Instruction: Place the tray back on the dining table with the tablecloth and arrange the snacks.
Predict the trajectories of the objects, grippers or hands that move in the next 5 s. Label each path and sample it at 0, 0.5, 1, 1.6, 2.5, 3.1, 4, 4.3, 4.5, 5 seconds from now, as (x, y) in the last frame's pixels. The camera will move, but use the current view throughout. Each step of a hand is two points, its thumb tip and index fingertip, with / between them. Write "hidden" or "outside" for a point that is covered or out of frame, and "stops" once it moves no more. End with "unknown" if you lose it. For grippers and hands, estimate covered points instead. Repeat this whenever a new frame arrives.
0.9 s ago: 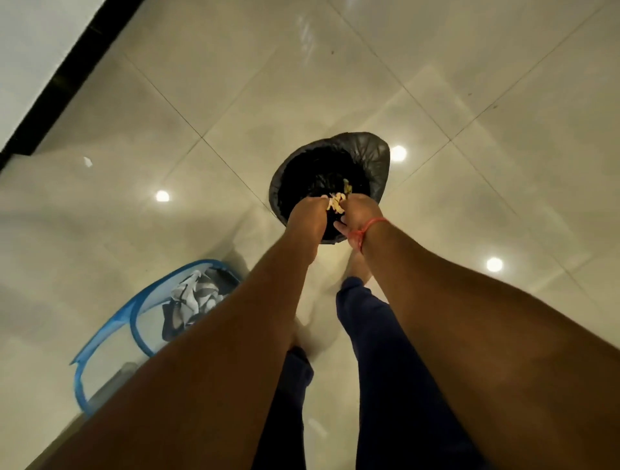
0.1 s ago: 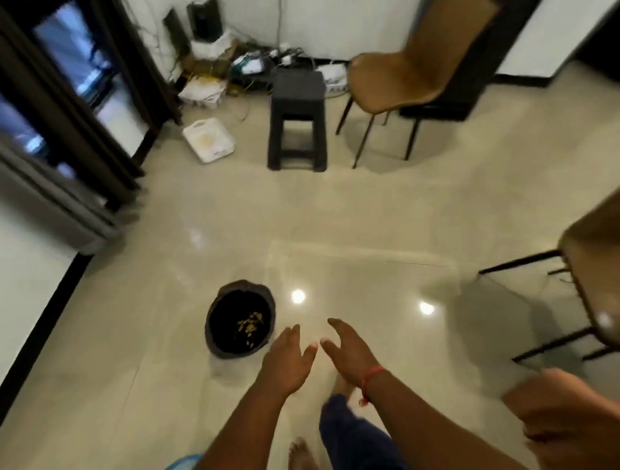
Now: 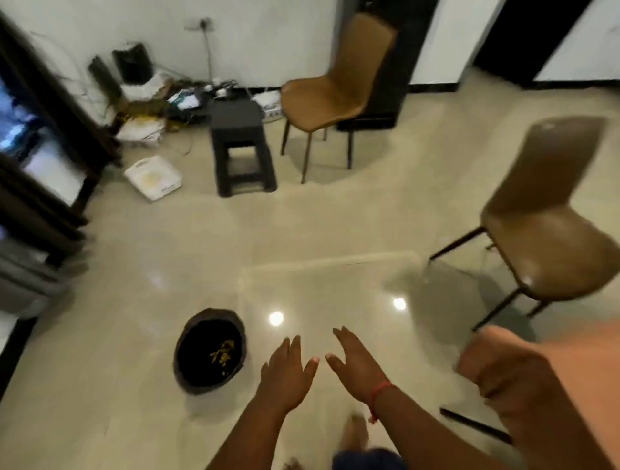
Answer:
left hand: (317, 353)/(296, 333) outside outside outside outside outside outside outside outside outside
right hand: (328, 353)/(336, 327) outside outside outside outside outside outside outside outside outside

